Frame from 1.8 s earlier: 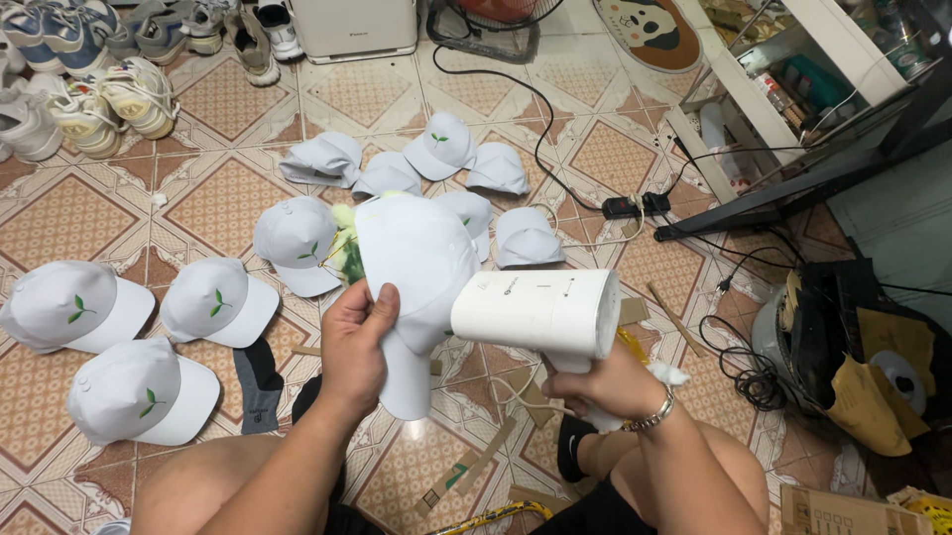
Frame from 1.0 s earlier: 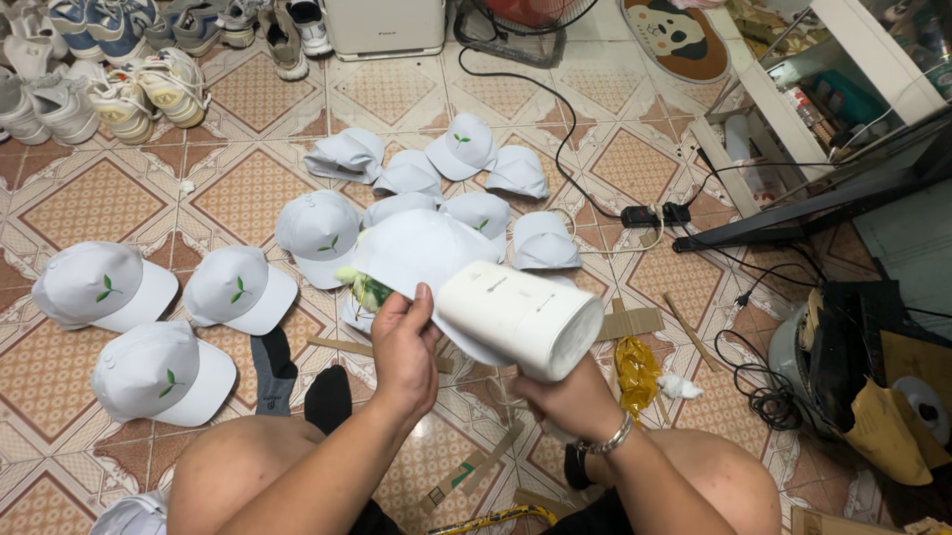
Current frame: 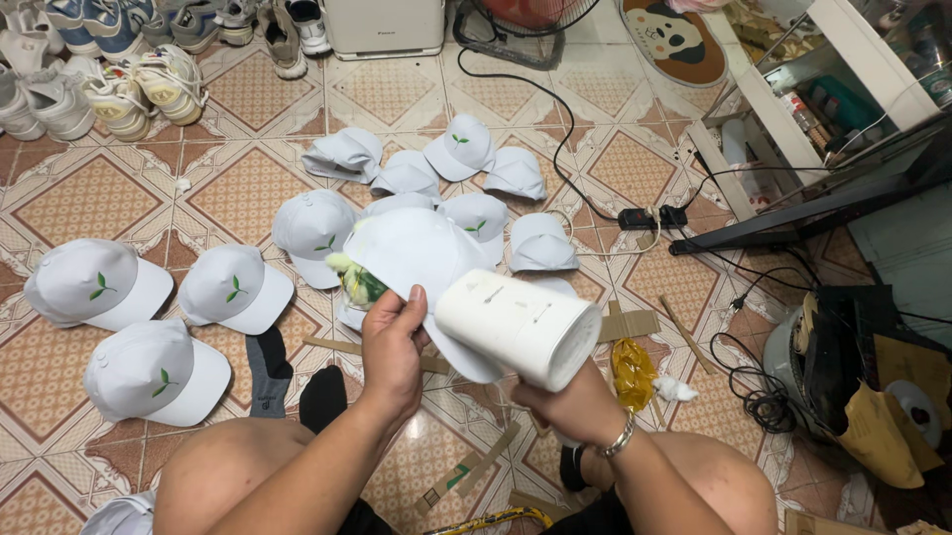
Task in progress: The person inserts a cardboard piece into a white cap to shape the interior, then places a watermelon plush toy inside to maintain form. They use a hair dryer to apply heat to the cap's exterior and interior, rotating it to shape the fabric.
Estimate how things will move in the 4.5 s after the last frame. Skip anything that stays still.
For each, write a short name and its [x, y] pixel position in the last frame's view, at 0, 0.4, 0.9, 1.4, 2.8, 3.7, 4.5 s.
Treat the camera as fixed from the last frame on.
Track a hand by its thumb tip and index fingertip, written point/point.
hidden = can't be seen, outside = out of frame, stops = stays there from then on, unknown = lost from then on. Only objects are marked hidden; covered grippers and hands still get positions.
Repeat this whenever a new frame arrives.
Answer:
white cap with green sprout logo: [414, 267] [416, 271] [421, 275] [407, 269] [419, 275] [484, 287] [476, 274]
white handheld steamer-style hair dryer: [521, 330] [519, 332] [543, 295] [522, 306] [559, 293] [603, 296] [603, 295]
green watermelon plush toy: [357, 281] [361, 282] [354, 278] [352, 279] [342, 266] hidden hidden
left hand: [418, 288]/[434, 292] [417, 288]/[435, 289] [410, 287]/[428, 283] [402, 281]/[420, 276] [375, 273]/[398, 262] [342, 306]/[432, 271] [430, 311]/[447, 285]
right hand: [518, 382]/[524, 339] [526, 377]/[537, 326] [527, 368]/[533, 343] [518, 371]/[524, 349] [547, 353]/[554, 313] [565, 291]/[536, 280] [549, 304]/[544, 293]

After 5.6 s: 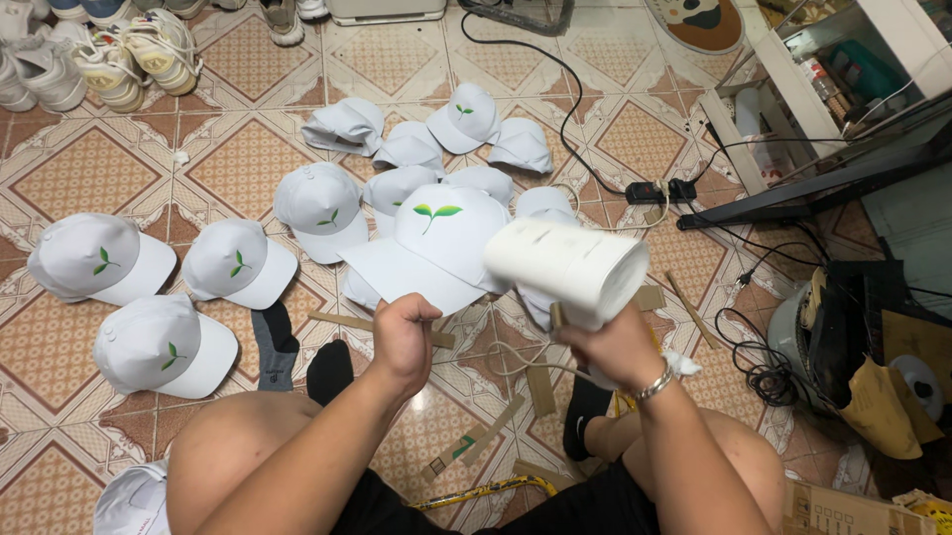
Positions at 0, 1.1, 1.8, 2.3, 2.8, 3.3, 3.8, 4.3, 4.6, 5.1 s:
white cap with green sprout logo: [434, 245] [425, 245] [426, 240] [426, 241] [420, 236] [423, 226] [434, 224] [428, 216] [450, 244] [482, 252]
white handheld steamer-style hair dryer: [567, 270] [559, 271] [561, 290] [578, 262] [542, 298] [561, 274] [562, 285] [544, 284] [677, 246] [618, 267]
left hand: [430, 306]/[435, 296] [427, 318]/[433, 329] [436, 326]/[432, 335] [433, 326]/[430, 337] [422, 321]/[425, 334] [393, 306]/[405, 276] [390, 301]/[397, 248] [386, 293]/[399, 239] [310, 242]/[377, 218] [421, 256]/[430, 224]
right hand: [555, 337]/[565, 311] [544, 341]/[554, 317] [560, 357]/[563, 331] [554, 341]/[560, 318] [545, 355]/[550, 314] [536, 354]/[547, 332] [543, 354]/[549, 333] [529, 353]/[541, 318] [611, 268]/[616, 275] [565, 292]/[545, 270]

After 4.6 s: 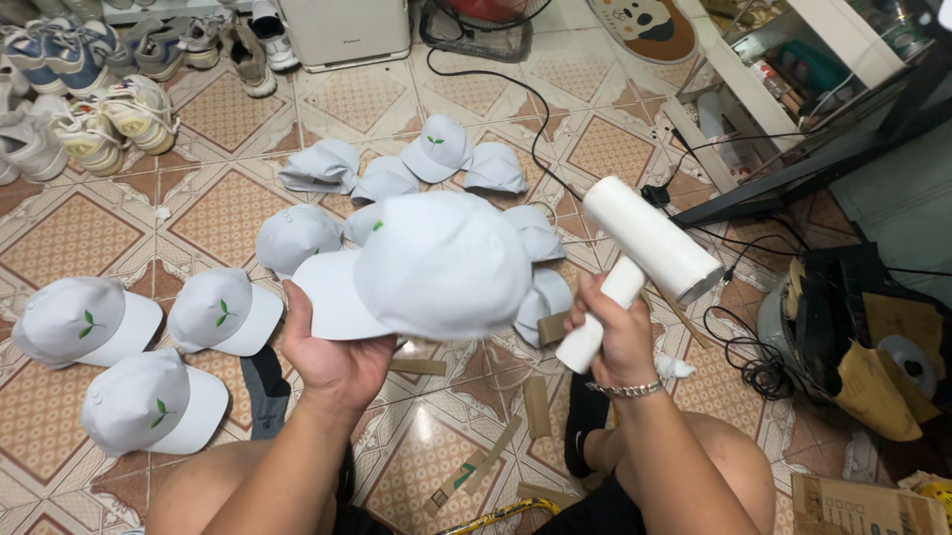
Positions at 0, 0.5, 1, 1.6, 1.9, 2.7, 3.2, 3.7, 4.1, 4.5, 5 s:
white cap with green sprout logo: [424, 270] [457, 275] [456, 273] [402, 244] [407, 250] [405, 250] [405, 248] [402, 250] [402, 249] [403, 254] [456, 289]
white handheld steamer-style hair dryer: [646, 250] [592, 276] [581, 275] [523, 303] [534, 298] [540, 291] [538, 295] [539, 294] [542, 280] [537, 290] [618, 251]
green watermelon plush toy: hidden [505, 357] [497, 360] hidden hidden hidden hidden hidden hidden hidden [441, 393]
left hand: [285, 284]/[351, 253] [393, 286]/[403, 254] [424, 294]/[430, 274] [408, 283]/[405, 268] [419, 289]/[420, 280] [420, 293]/[423, 289] [415, 293]/[417, 285] [420, 297]/[422, 288] [418, 296]/[421, 287] [414, 296]/[419, 287] [356, 270]/[400, 255]
right hand: [585, 278]/[591, 284] [542, 306]/[523, 285] [529, 318]/[514, 294] [508, 353]/[522, 320] [527, 357]/[537, 334] [534, 354]/[540, 338] [533, 361]/[539, 343] [534, 360]/[539, 343] [531, 356]/[538, 344] [533, 357]/[538, 340] [576, 290]/[576, 293]

